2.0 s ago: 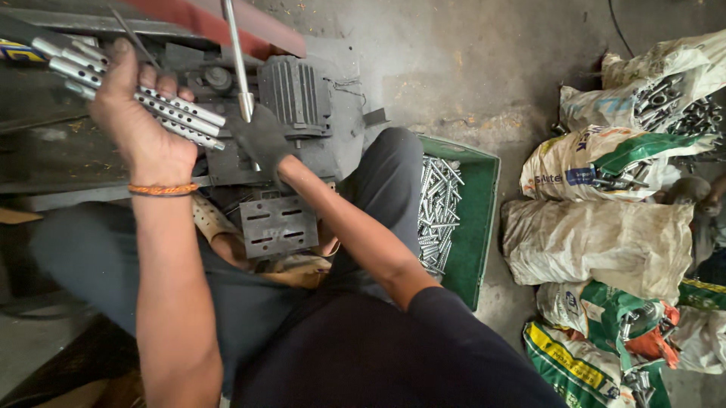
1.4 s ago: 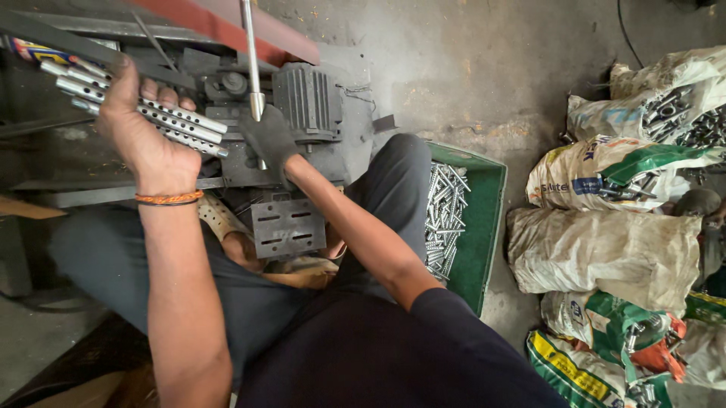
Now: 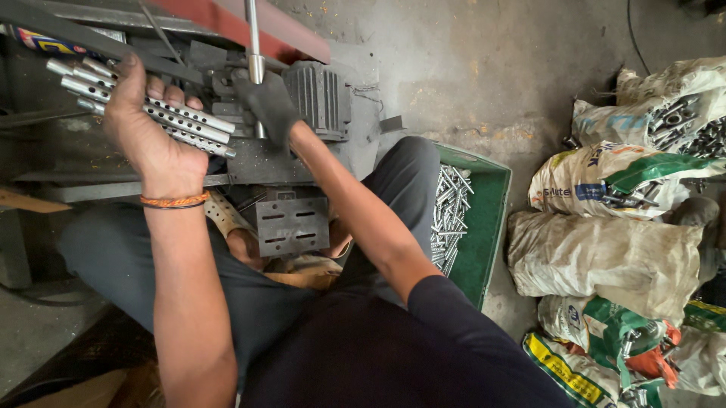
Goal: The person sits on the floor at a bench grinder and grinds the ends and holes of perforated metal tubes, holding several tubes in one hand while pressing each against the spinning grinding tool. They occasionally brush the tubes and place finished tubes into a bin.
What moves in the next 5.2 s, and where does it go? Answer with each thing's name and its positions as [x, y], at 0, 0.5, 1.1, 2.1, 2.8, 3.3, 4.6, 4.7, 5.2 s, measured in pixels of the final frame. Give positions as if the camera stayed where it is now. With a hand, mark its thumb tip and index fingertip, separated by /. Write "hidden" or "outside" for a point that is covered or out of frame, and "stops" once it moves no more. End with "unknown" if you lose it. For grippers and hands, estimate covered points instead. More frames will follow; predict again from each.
bunch of perforated metal tubes: [150, 109] [156, 102] [165, 84] [165, 79] [184, 74] [237, 73] [238, 120] [242, 120] [288, 117]
pointed steel rod with handle: [256, 70] [257, 49] [251, 15] [246, 9] [265, 57] [306, 118] [354, 171] [354, 170] [331, 146]
perforated metal tube: [253, 28] [253, 14] outside outside [258, 8] [286, 79] hidden hidden hidden
perforated metal tube: hidden hidden hidden hidden hidden hidden [260, 79] [265, 80] [314, 82]
left hand: [129, 57]/[137, 70] [137, 51]/[142, 61] [146, 30]/[153, 53] [145, 29]/[152, 50] [172, 27]/[176, 37] [238, 90]/[227, 65] [213, 60]/[225, 88] [223, 58]/[237, 82] [313, 88]/[306, 97]
right hand: [231, 72]/[238, 90] [229, 57]/[235, 65] [224, 15]/[234, 39] [218, 12]/[229, 31] [237, 61]/[239, 75] [292, 137]/[290, 133] [373, 196]/[368, 209] [373, 195]/[369, 207] [314, 158]/[310, 154]

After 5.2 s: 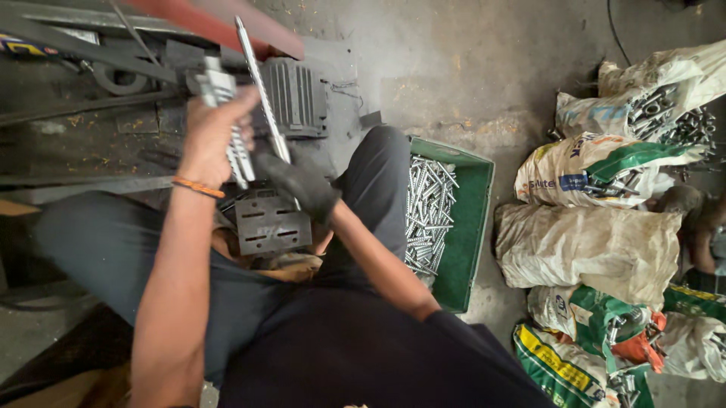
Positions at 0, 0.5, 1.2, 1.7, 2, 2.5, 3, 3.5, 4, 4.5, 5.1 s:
bunch of perforated metal tubes: [229, 122] [158, 94] [138, 85] [140, 83] [144, 78] [149, 77] [155, 86] [191, 100] [181, 107] [232, 109] [127, 77]
pointed steel rod with handle: [281, 150] [227, 93] [221, 82] [220, 30] [213, 16] [213, 20] [433, 173] [400, 222] [309, 198] [280, 152] [236, 98]
perforated metal tube: [260, 86] [216, 32] [213, 21] outside outside outside [464, 147] [431, 143] hidden hidden hidden
perforated metal tube: hidden hidden hidden hidden hidden hidden hidden hidden [203, 93] [257, 88] [229, 36]
left hand: [253, 93]/[249, 101] [157, 42]/[152, 60] [125, 28]/[128, 50] [127, 23]/[130, 46] [131, 19]/[136, 39] [139, 37]/[140, 44] [117, 39]/[133, 53] [142, 60]/[156, 60] [145, 55]/[152, 63] [248, 82]/[242, 83] [91, 16]/[120, 49]
right hand: [263, 162]/[261, 159] [198, 91]/[204, 101] [195, 82]/[203, 102] [183, 32]/[184, 49] [176, 15]/[178, 30] [186, 23]/[192, 42] [417, 166]/[418, 188] [406, 213]/[392, 223] [318, 220]/[314, 218] [262, 165]/[261, 167] [215, 104]/[225, 114]

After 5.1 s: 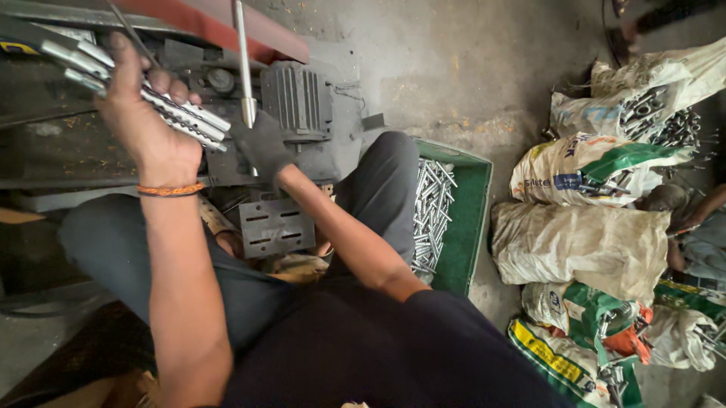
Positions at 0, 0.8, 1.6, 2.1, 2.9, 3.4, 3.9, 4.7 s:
pointed steel rod with handle: [248, 112] [241, 111] [233, 99] [232, 83] [230, 52] [229, 33] [241, 32] [233, 30]
perforated metal tube: [243, 51] [237, 55] [229, 48] [230, 40] [226, 26] [227, 12] [239, 10] [231, 8]
right hand: [229, 119]/[238, 128] [217, 112]/[227, 125] [205, 102]/[216, 116] [204, 87]/[204, 101] [202, 60]/[203, 70] [203, 37]/[197, 48] [217, 36]/[229, 57] [211, 34]/[224, 59]

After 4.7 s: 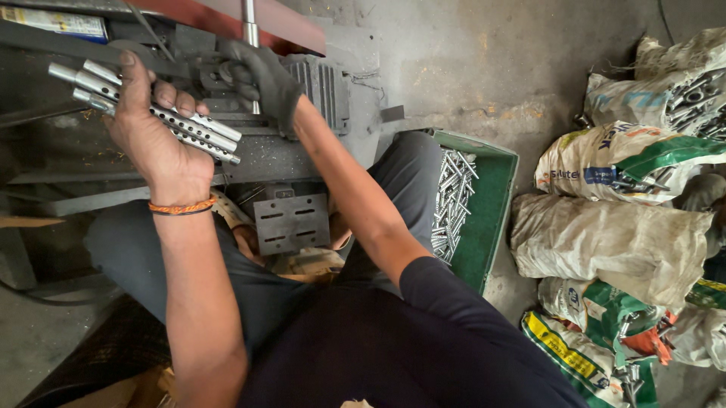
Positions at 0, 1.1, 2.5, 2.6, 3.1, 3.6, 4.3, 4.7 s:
bunch of perforated metal tubes: [155, 114] [158, 115] [216, 124] [197, 122] [224, 162] [267, 167] [205, 125] [196, 123]
pointed steel rod with handle: [251, 35] [251, 85] [331, 194] [351, 209] [344, 214] [341, 215] [277, 128] [260, 117]
perforated metal tube: [248, 11] [244, 33] hidden hidden hidden hidden hidden hidden
perforated metal tube: hidden hidden [238, 107] [216, 105] [238, 119] [276, 111] [268, 66] [251, 55]
left hand: [122, 57]/[147, 83] [122, 59]/[147, 83] [201, 131]/[200, 117] [192, 126]/[179, 115] [181, 101]/[195, 140] [280, 122]/[293, 136] [208, 72]/[208, 86] [188, 63]/[198, 76]
right hand: [227, 40]/[241, 67] [218, 107]/[213, 102] [330, 224]/[318, 196] [357, 235]/[347, 218] [361, 234]/[349, 239] [328, 226]/[329, 224] [252, 131]/[258, 139] [234, 118]/[241, 123]

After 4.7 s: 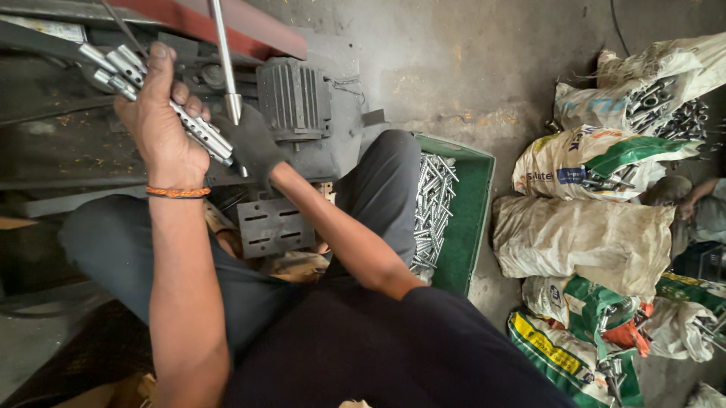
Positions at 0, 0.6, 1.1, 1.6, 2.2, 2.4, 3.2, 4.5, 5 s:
bunch of perforated metal tubes: [168, 108] [158, 100] [162, 95] [163, 95] [163, 96] [158, 98] [153, 97] hidden [207, 126]
pointed steel rod with handle: [234, 109] [224, 62] [231, 34] [233, 33] [236, 31] [235, 32] [224, 40] [372, 213] [325, 217]
perforated metal tube: [223, 48] [221, 25] [227, 9] [232, 9] [236, 8] [236, 9] [224, 11] hidden hidden
left hand: [158, 48]/[169, 63] [142, 39]/[154, 56] [147, 35]/[161, 51] [148, 36]/[160, 52] [147, 36]/[160, 52] [144, 37]/[156, 50] [134, 37]/[149, 55] unknown
right hand: [208, 108]/[215, 115] [198, 64]/[200, 77] [198, 33]/[202, 54] [204, 33]/[202, 48] [210, 32]/[210, 50] [207, 32]/[213, 51] [189, 40]/[189, 57] [370, 228]/[359, 232] [322, 235]/[322, 228]

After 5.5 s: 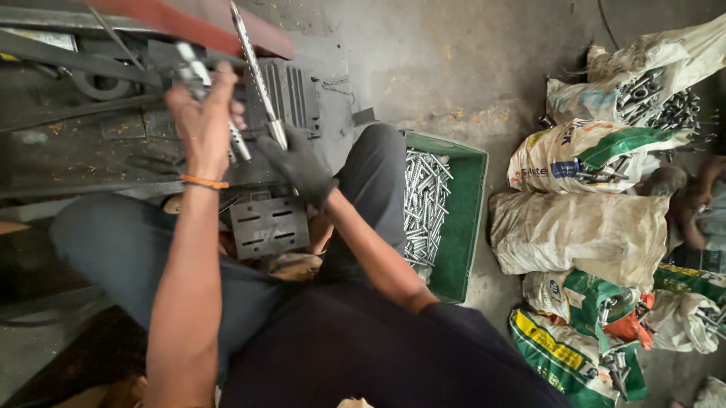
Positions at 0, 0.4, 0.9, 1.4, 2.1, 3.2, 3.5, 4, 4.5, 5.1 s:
bunch of perforated metal tubes: [213, 102] [148, 85] [132, 88] [127, 87] [125, 89] [126, 88] [128, 86] stops
pointed steel rod with handle: [278, 134] [242, 103] [227, 107] [224, 102] [217, 90] [209, 46] [208, 36] [204, 21] [222, 24] [196, 25]
perforated metal tube: [255, 70] [231, 40] [222, 44] [219, 42] [212, 37] [206, 16] [204, 9] outside [221, 2] [191, 0]
left hand: [226, 68]/[227, 82] [118, 30]/[136, 53] [86, 29]/[123, 55] [77, 29]/[118, 54] stops
right hand: [260, 140]/[261, 140] [220, 108]/[231, 116] [205, 111]/[216, 116] [201, 107]/[212, 112] [194, 93]/[202, 101] [184, 48]/[187, 60] [181, 41]/[189, 59] [177, 21]/[172, 34] [194, 25]/[202, 42] [164, 36]/[155, 45]

